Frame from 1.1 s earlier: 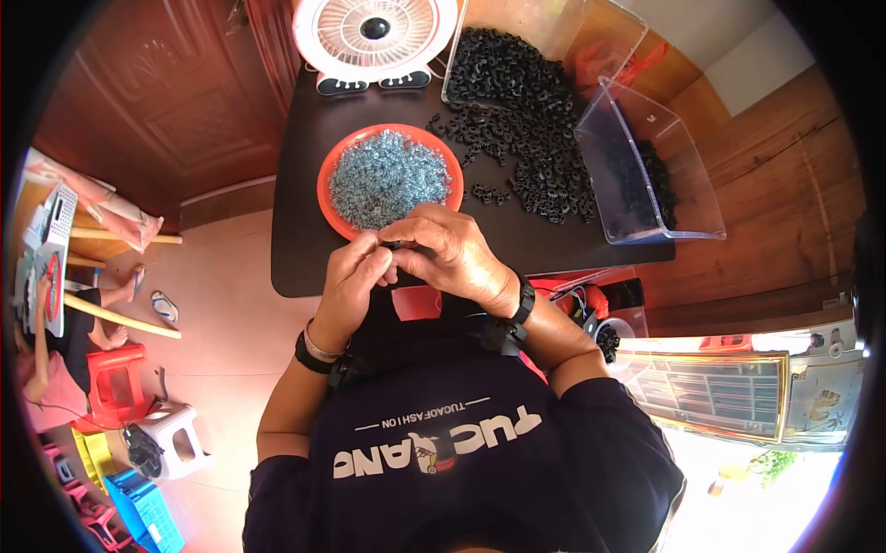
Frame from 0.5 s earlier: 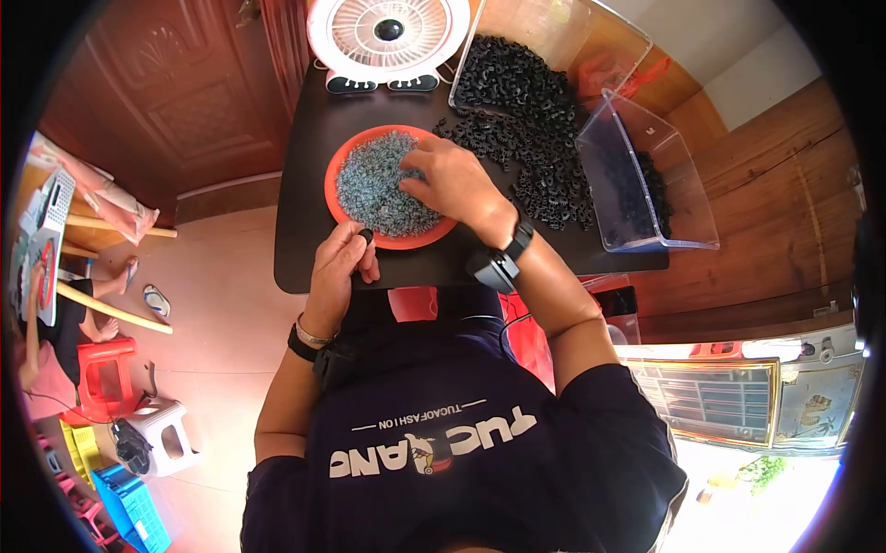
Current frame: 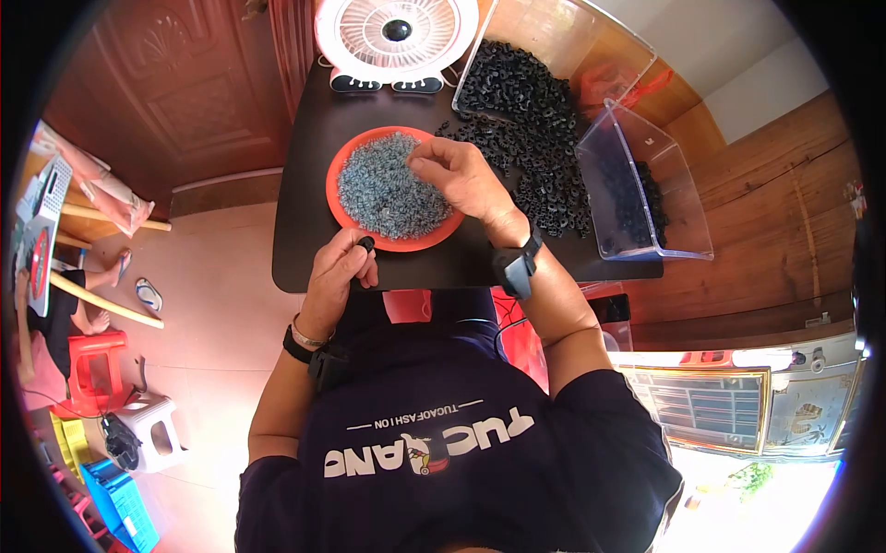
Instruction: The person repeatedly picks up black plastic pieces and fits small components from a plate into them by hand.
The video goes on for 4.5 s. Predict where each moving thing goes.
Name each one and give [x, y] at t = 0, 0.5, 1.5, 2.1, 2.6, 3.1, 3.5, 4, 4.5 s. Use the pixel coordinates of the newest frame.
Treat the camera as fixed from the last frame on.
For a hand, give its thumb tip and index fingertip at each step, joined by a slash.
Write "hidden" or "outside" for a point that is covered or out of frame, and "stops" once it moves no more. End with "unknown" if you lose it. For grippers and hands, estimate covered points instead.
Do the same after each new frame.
black plastic piece: [365, 243] [384, 229] [388, 240] [378, 243] [378, 246] [381, 257] [381, 261] [394, 277] [396, 268]
black plastic piece: hidden hidden hidden hidden [487, 157] [393, 249] [394, 259] [406, 275] hidden
left hand: [361, 246]/[368, 257] [381, 231]/[387, 241] [383, 237]/[396, 244] [375, 244]/[383, 252] [375, 248]/[381, 257] [381, 260]/[385, 260] [384, 268]/[382, 266] [393, 283]/[397, 274] [393, 273]/[393, 257]
right hand: [412, 167]/[410, 166] [409, 176]/[403, 176] [411, 252]/[402, 231] [485, 169]/[479, 157] [489, 166]/[488, 161] [402, 246]/[398, 241] [400, 261]/[396, 254] [416, 280]/[405, 267] [411, 259]/[400, 250]

